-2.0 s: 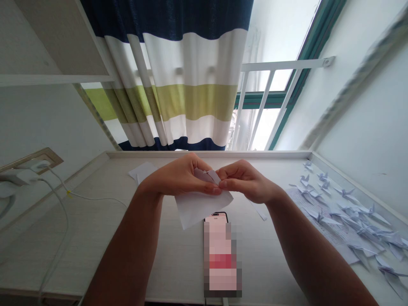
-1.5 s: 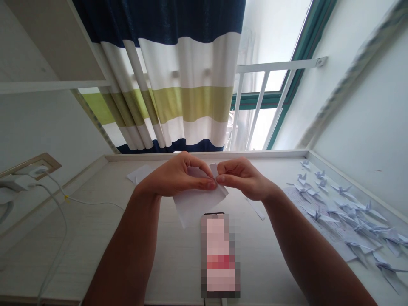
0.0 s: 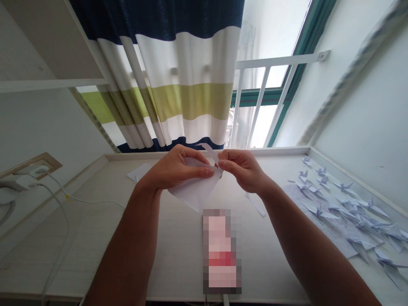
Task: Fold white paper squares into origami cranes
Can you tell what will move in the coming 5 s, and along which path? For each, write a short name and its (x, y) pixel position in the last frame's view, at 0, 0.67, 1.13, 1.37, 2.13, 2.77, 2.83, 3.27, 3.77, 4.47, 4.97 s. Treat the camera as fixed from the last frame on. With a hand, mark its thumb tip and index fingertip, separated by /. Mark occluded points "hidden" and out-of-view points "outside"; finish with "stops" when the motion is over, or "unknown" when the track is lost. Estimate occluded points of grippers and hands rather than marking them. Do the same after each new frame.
white paper square: (195, 187) (195, 180) (194, 179) (195, 178) (200, 171) (204, 167) (206, 169) (214, 172) (218, 177) (217, 180) (214, 185)
thin curved paper strip: (212, 154) (207, 158) (206, 160) (208, 159) (214, 150) (258, 187) stops
left hand: (215, 172)/(212, 170) (216, 176)/(214, 160) (217, 176)/(217, 153) (217, 175)/(219, 155) (217, 160)/(213, 148) (202, 153)/(200, 154) (203, 154)/(201, 155) (214, 177)/(214, 171) (212, 182)/(209, 171) (202, 177)/(207, 175) (206, 177)/(206, 174)
right hand: (217, 161)/(225, 174) (212, 168)/(216, 177) (212, 169)/(215, 178) (213, 169)/(216, 176) (219, 155)/(224, 165) (229, 161)/(231, 167) (221, 163)/(221, 167) (221, 171)/(222, 177) (226, 172)/(227, 172) (230, 173)/(226, 174) (220, 184)/(220, 179)

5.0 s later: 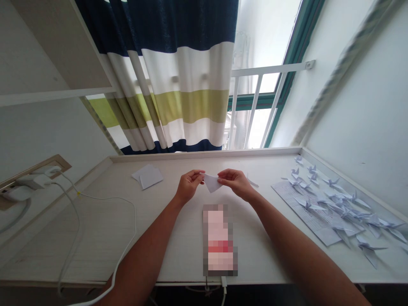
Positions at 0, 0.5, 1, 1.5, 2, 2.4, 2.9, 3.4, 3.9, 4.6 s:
white paper square: (212, 182) (212, 189) (219, 189) (219, 187) (212, 178) (208, 174) (208, 178) (213, 178) (213, 182) (215, 177)
left hand: (205, 175)/(206, 172) (209, 175)/(209, 180) (218, 184)/(216, 190) (217, 184)/(216, 188) (211, 176)/(211, 179) (206, 172)/(207, 174) (209, 176)/(204, 182) (208, 177)/(207, 177) (203, 177)/(206, 180) (213, 179)/(212, 178)
right hand: (218, 180)/(218, 176) (212, 183)/(212, 188) (217, 175)/(217, 183) (219, 171)/(222, 183) (213, 178)/(218, 191) (213, 178)/(222, 193) (213, 182)/(211, 176) (217, 175)/(217, 177) (224, 176)/(222, 179) (216, 178)/(213, 177)

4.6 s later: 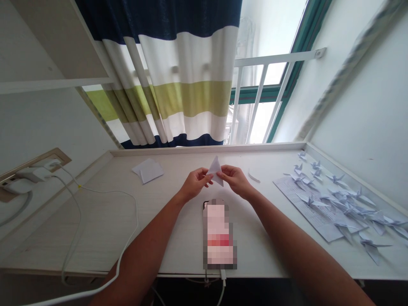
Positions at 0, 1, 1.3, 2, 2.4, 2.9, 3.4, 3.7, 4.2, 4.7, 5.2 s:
white paper square: (215, 172) (219, 177) (220, 179) (217, 175) (216, 175) (213, 170) (210, 168) (209, 167) (211, 167) (215, 171) (220, 180)
left hand: (214, 174)/(213, 173) (217, 179)/(218, 180) (218, 181)/(218, 182) (214, 178)/(215, 179) (213, 174)/(215, 179) (210, 170)/(211, 174) (207, 168)/(208, 172) (206, 167)/(206, 171) (208, 168)/(209, 172) (211, 172)/(213, 175) (217, 181)/(218, 184)
right hand: (217, 173)/(213, 172) (222, 166)/(219, 168) (221, 166)/(220, 169) (219, 169)/(217, 175) (218, 170)/(219, 179) (214, 176)/(215, 185) (214, 177)/(219, 188) (212, 183)/(217, 188) (214, 176)/(216, 184) (216, 173)/(216, 180) (223, 166)/(225, 176)

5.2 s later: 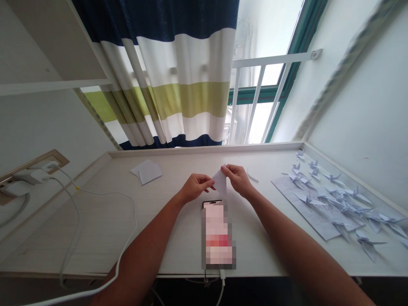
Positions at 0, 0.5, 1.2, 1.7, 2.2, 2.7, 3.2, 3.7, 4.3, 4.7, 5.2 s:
white paper square: (219, 180) (214, 175) (219, 178) (213, 171) (213, 170) (212, 168) (212, 169) (212, 174) (213, 180) (213, 182) (213, 186)
left hand: (216, 182)/(217, 185) (211, 173)/(209, 179) (213, 177)/(209, 183) (204, 169)/(200, 172) (207, 169)/(200, 166) (206, 170)/(200, 170) (208, 173)/(206, 166) (206, 172)/(206, 171) (209, 176)/(209, 177) (211, 179)/(211, 178) (213, 180)/(213, 182)
right hand: (221, 166)/(224, 177) (216, 172)/(217, 162) (219, 174)/(215, 174) (221, 168)/(220, 164) (218, 170)/(218, 167) (221, 167)/(224, 167) (219, 169)/(219, 166) (219, 171)/(217, 171) (217, 174)/(216, 176) (214, 176)/(214, 179) (213, 179)/(213, 181)

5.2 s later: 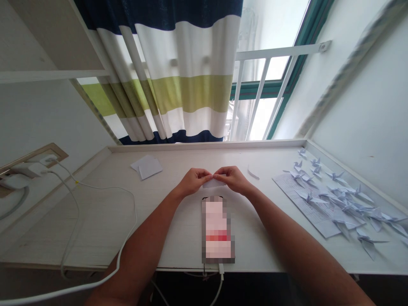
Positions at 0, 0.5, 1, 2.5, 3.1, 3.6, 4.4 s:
white paper square: (214, 182) (204, 168) (214, 170) (212, 173) (213, 178) (216, 172) (199, 165)
left hand: (213, 176)/(213, 178) (202, 164)/(200, 166) (211, 165)/(208, 170) (207, 170)/(206, 169) (212, 173)/(209, 172) (212, 176)/(212, 175) (195, 158)/(194, 162)
right hand: (213, 175)/(214, 177) (227, 161)/(228, 166) (216, 166)/(215, 168) (220, 168)/(217, 170) (216, 170)/(216, 174) (219, 167)/(218, 171) (227, 162)/(228, 167)

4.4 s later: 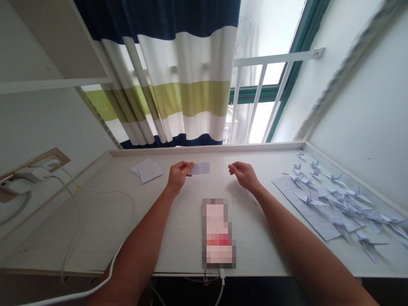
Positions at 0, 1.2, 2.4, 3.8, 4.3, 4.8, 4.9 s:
white paper square: (200, 168) (213, 173) (212, 175) (211, 181) (213, 179) stops
left hand: (196, 162)/(194, 166) (207, 169)/(208, 169) (211, 173)/(210, 172) (213, 174)/(210, 173) (214, 177)/(212, 173) (217, 181)/(216, 180) (218, 181)/(216, 182)
right hand: (227, 165)/(228, 170) (217, 171)/(216, 165) (215, 173)/(214, 173) (210, 176)/(210, 176) (213, 174)/(215, 178) stops

